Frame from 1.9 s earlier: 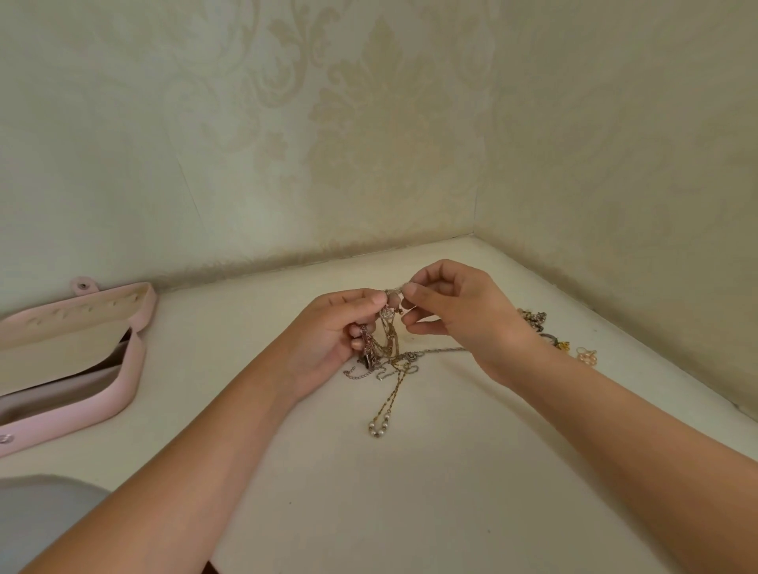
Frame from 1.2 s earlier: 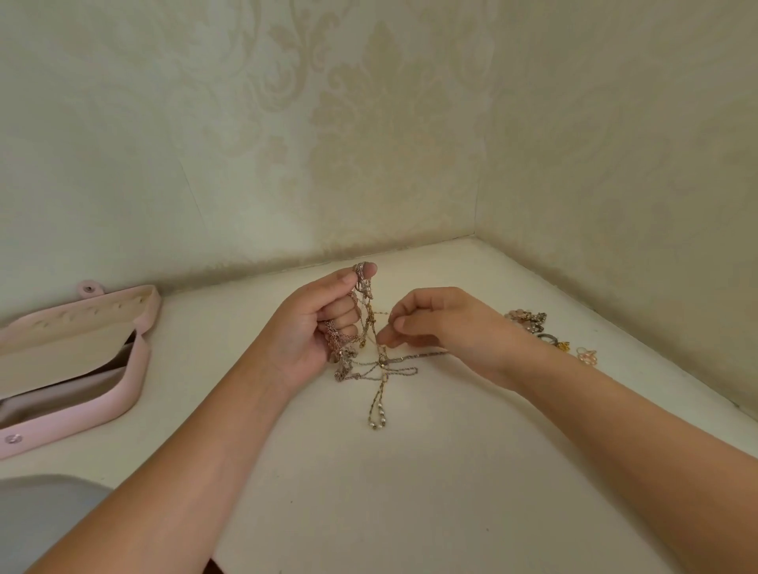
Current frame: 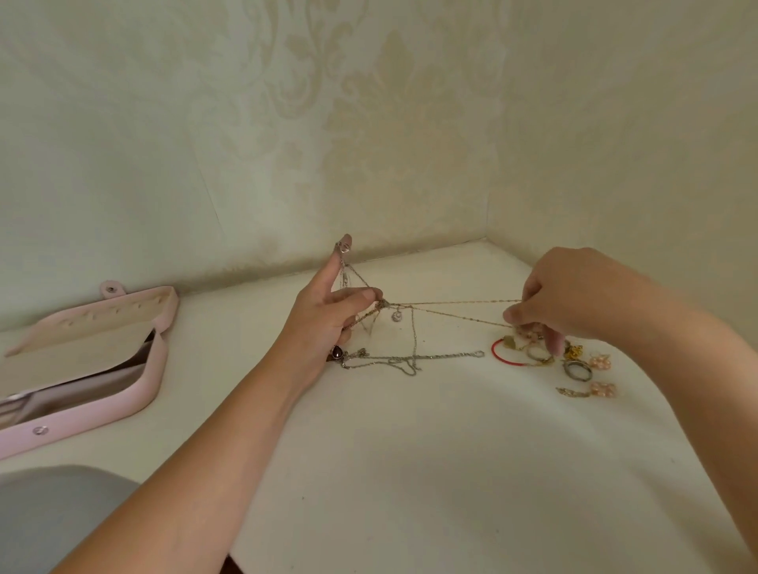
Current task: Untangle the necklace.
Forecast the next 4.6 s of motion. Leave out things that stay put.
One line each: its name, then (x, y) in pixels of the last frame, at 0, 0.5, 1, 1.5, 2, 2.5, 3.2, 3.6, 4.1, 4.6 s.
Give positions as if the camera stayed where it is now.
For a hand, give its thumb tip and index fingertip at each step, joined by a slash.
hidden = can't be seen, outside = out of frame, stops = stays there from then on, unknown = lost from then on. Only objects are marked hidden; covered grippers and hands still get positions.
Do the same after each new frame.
tangled bunch of gold and silver necklaces: (381, 322) (415, 348) (398, 341) (397, 350) (395, 351) (393, 347) (396, 348) (399, 345) (385, 336) (387, 342)
left hand: (376, 291)/(352, 228) (412, 347)/(399, 266) (402, 319)/(407, 317) (415, 326)/(414, 326) (409, 331)/(405, 332) (406, 320)/(405, 323) (412, 322)/(409, 324) (407, 327)/(402, 329) (393, 311)/(376, 309) (400, 311)/(393, 315)
right hand: (507, 317)/(526, 339) (526, 296)/(548, 314) (517, 308)/(549, 316) (441, 316)/(438, 312) (410, 334)/(409, 327) (409, 314)/(406, 317) (411, 323)/(414, 326) (425, 289)/(422, 297) (469, 272)/(464, 261) (420, 308)/(419, 309)

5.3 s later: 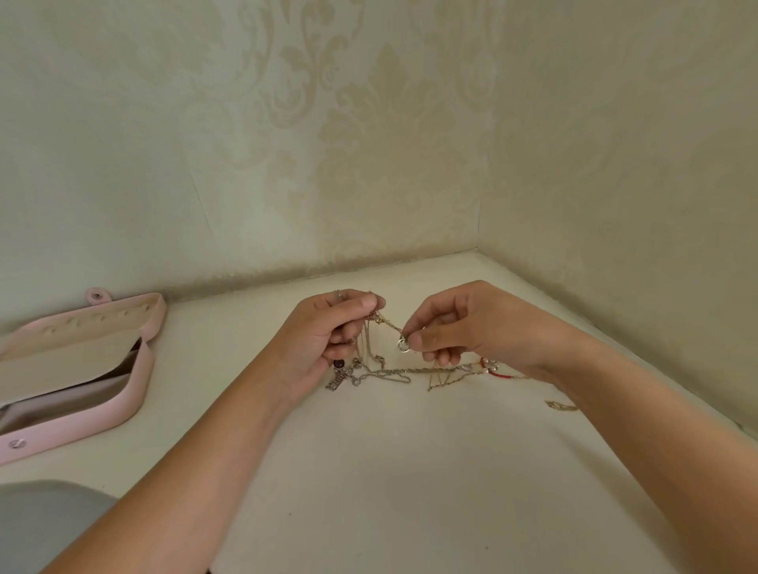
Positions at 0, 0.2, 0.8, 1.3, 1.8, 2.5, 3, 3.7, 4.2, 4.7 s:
tangled bunch of gold and silver necklaces: (374, 352) (373, 349) (373, 350) (377, 358) (383, 360) (381, 363) (385, 364) (385, 361) (388, 358) (379, 350)
left hand: (383, 305)/(386, 308) (373, 295)/(379, 301) (381, 300)/(390, 305) (395, 330)/(389, 332) (398, 334)/(399, 337) (385, 339)/(393, 344) (392, 329)/(394, 337) (398, 326)/(400, 326) (400, 327)/(388, 335) (373, 323)/(372, 319)
right hand: (406, 346)/(403, 343) (412, 345)/(408, 345) (392, 324)/(394, 321) (395, 323)/(401, 319) (413, 304)/(398, 312) (391, 349)/(380, 334) (393, 322)/(394, 328) (401, 307)/(399, 305) (423, 282)/(429, 296) (461, 233)/(490, 283)

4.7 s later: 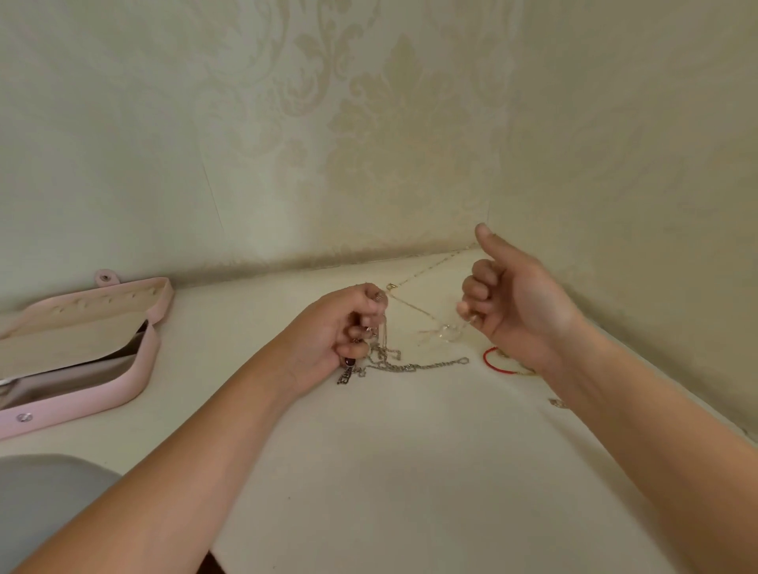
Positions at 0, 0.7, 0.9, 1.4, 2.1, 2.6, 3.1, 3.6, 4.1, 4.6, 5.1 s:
tangled bunch of gold and silver necklaces: (384, 341) (377, 342) (377, 344) (387, 350) (385, 358) (388, 362) (389, 358) (386, 355) (393, 356) (401, 348) (415, 333)
left hand: (378, 313)/(378, 310) (389, 309)/(390, 306) (387, 313)/(389, 311) (381, 306)/(376, 323) (393, 318)/(391, 337) (417, 335)/(410, 339) (401, 331)/(404, 337) (399, 325)/(401, 331) (406, 327)/(409, 333) (414, 314)/(417, 314) (421, 316)/(420, 309)
right hand: (471, 227)/(498, 277) (505, 322)/(540, 359) (519, 386)/(538, 394) (423, 325)/(410, 325) (395, 347)/(394, 348) (409, 328)/(409, 334) (403, 321)/(405, 331) (405, 311)/(406, 318) (400, 312)/(400, 323) (411, 304)/(410, 315) (433, 289)/(427, 301)

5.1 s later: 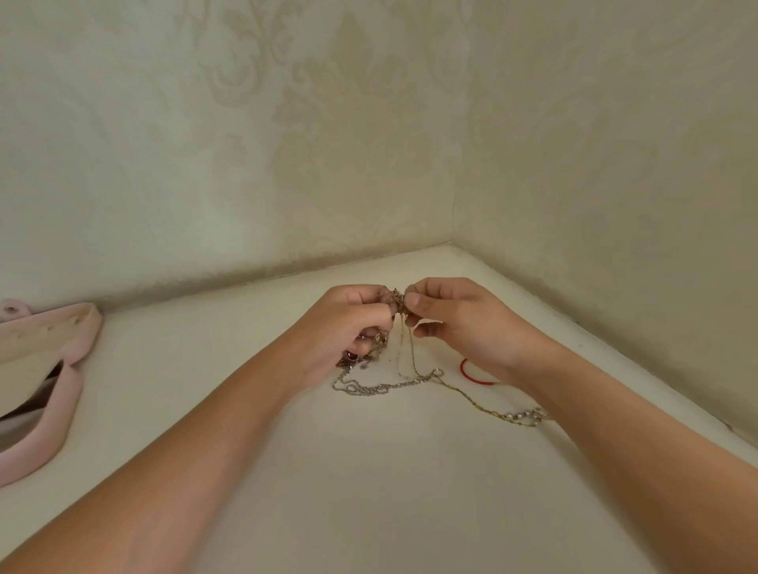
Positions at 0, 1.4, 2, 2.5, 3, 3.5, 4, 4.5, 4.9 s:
tangled bunch of gold and silver necklaces: (384, 349) (371, 355) (359, 346) stops
left hand: (389, 328)/(388, 322) (395, 322)/(384, 332) (377, 298)/(372, 313) (361, 292)/(386, 303) (386, 297)/(384, 302) (401, 316)/(405, 298) (387, 301)/(385, 295) (388, 303)/(381, 284) (388, 306)/(389, 293)
right hand: (401, 298)/(395, 312) (393, 301)/(401, 294) (384, 301)/(379, 300) (377, 298)/(379, 296) (386, 284)/(384, 279) (401, 273)/(402, 274) (400, 267)/(399, 264) (400, 270)/(389, 289) (386, 302)/(385, 289)

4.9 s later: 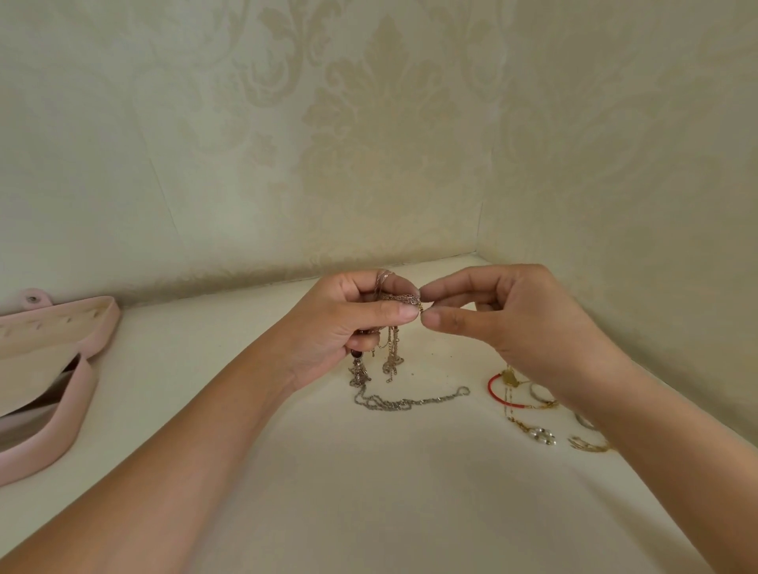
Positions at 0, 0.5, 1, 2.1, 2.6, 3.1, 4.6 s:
left hand: (418, 317)/(422, 304) (421, 313)/(426, 309) (424, 318)/(422, 315) (433, 318)/(428, 314) (426, 311)/(422, 306) (420, 316)/(422, 319) (413, 292)/(417, 305)
right hand: (418, 314)/(417, 300) (432, 308)/(426, 314) (420, 303)/(427, 313) (430, 302)/(436, 314) (431, 301)/(433, 315) (432, 304)/(433, 315) (415, 297)/(419, 296)

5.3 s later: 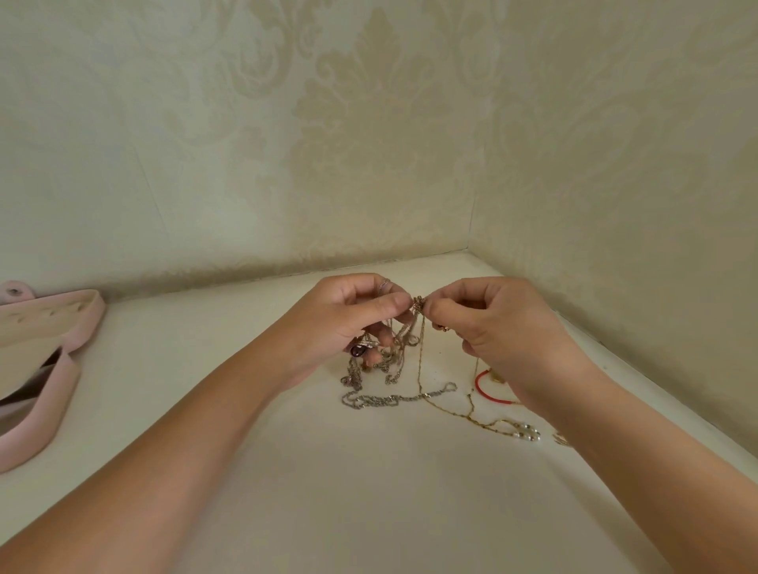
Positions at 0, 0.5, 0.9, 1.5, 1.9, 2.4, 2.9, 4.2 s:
tangled bunch of gold and silver necklaces: (393, 357) (399, 368) (397, 369) (397, 366) (399, 366) (400, 368) (410, 368) (401, 363)
left hand: (411, 301)/(411, 312) (424, 325)/(426, 312) (410, 319)/(417, 319) (414, 305)/(413, 300) (420, 308)/(422, 302) (416, 318)/(419, 318) (417, 320)/(420, 334) (414, 297)/(414, 305)
right hand: (422, 302)/(422, 315) (419, 314)/(423, 323) (405, 315)/(420, 329) (411, 302)/(408, 298) (416, 303)/(420, 312) (412, 317)/(416, 319) (416, 332)/(425, 335) (414, 301)/(413, 302)

